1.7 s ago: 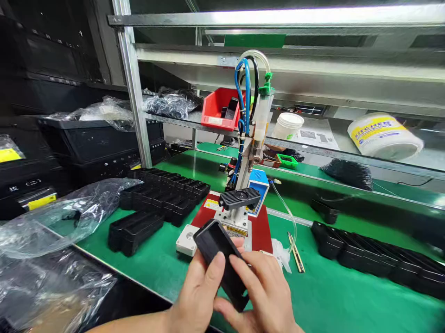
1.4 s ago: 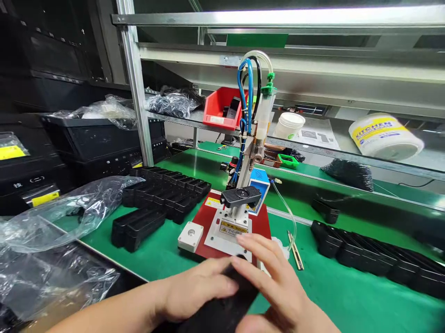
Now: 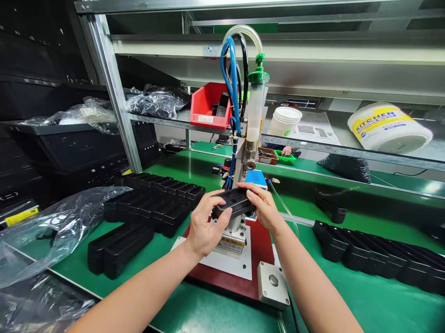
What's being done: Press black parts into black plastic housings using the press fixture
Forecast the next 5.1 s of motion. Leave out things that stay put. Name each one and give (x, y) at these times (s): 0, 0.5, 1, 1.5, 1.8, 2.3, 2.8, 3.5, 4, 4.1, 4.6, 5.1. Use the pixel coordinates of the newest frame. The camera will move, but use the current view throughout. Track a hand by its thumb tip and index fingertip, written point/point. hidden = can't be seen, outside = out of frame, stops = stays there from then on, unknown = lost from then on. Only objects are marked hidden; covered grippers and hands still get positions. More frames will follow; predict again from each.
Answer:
left hand: (227, 210)/(226, 205) (223, 205)/(225, 207) (216, 187)/(221, 192) (218, 183)/(225, 187) (217, 185)/(227, 184) (219, 180)/(227, 184) (222, 183)/(230, 185) (220, 185)/(232, 187) stops
right hand: (247, 192)/(237, 186) (252, 190)/(240, 189) (253, 200)/(246, 192) (255, 204)/(245, 197) (256, 202)/(243, 197) (253, 201)/(241, 202) (259, 201)/(245, 202) (257, 205)/(244, 205) (260, 204)/(246, 205) (258, 203)/(245, 199) (247, 196)/(239, 191) (248, 200)/(239, 192)

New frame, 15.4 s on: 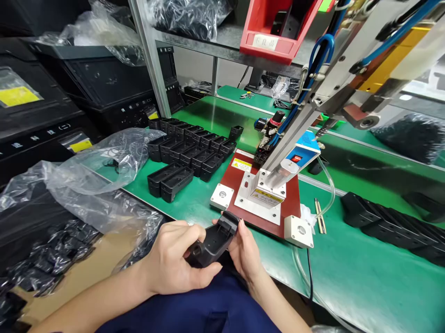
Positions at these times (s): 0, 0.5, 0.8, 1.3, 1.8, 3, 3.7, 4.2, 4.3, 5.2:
black L-shaped plastic housing: (215, 241) (211, 234) (206, 229) (208, 231) (219, 235) (211, 236) (211, 236) (212, 236) (212, 236) (219, 233)
left hand: (217, 256)/(202, 248) (196, 224)/(190, 231) (188, 206)/(191, 226) (193, 209)/(194, 231) (207, 223)/(215, 222) (210, 237)/(221, 247) (213, 246)/(219, 250) (216, 251)/(221, 253) (217, 250)/(221, 254) (213, 220)/(230, 250)
right hand: (240, 220)/(223, 215) (242, 220)/(226, 214) (238, 223)/(224, 221) (234, 223)/(225, 227) unknown

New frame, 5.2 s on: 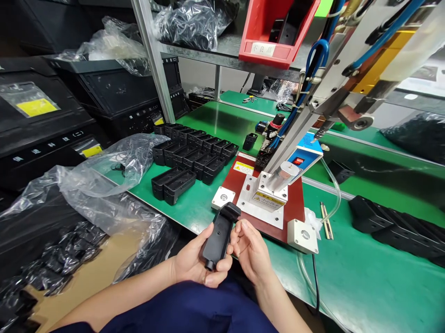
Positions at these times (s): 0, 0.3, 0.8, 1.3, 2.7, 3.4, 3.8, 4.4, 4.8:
black L-shaped plastic housing: (220, 236) (220, 236) (225, 238) (264, 232) (295, 173) stops
small black ring: hidden hidden hidden hidden hidden (123, 171) (116, 163) hidden hidden
left hand: (213, 223)/(229, 253) (214, 222)/(229, 253) (221, 232)/(230, 259) (259, 249)/(259, 220) (152, 173)/(154, 176) (129, 173)/(124, 172) (109, 160)/(111, 162) (304, 171)/(297, 178) (303, 170)/(291, 171)
right hand: (242, 221)/(238, 232) (243, 223)/(239, 234) (251, 224)/(246, 237) (271, 242)/(276, 219) unknown

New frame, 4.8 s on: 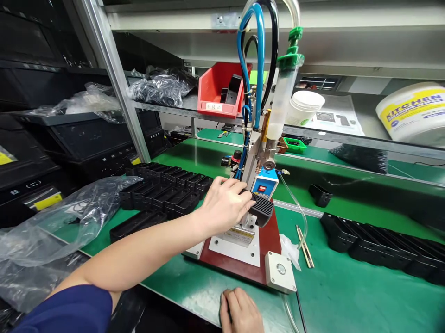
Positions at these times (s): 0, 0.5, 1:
left hand: (253, 201)/(246, 202) (249, 218)/(256, 200) (188, 254)/(197, 244)

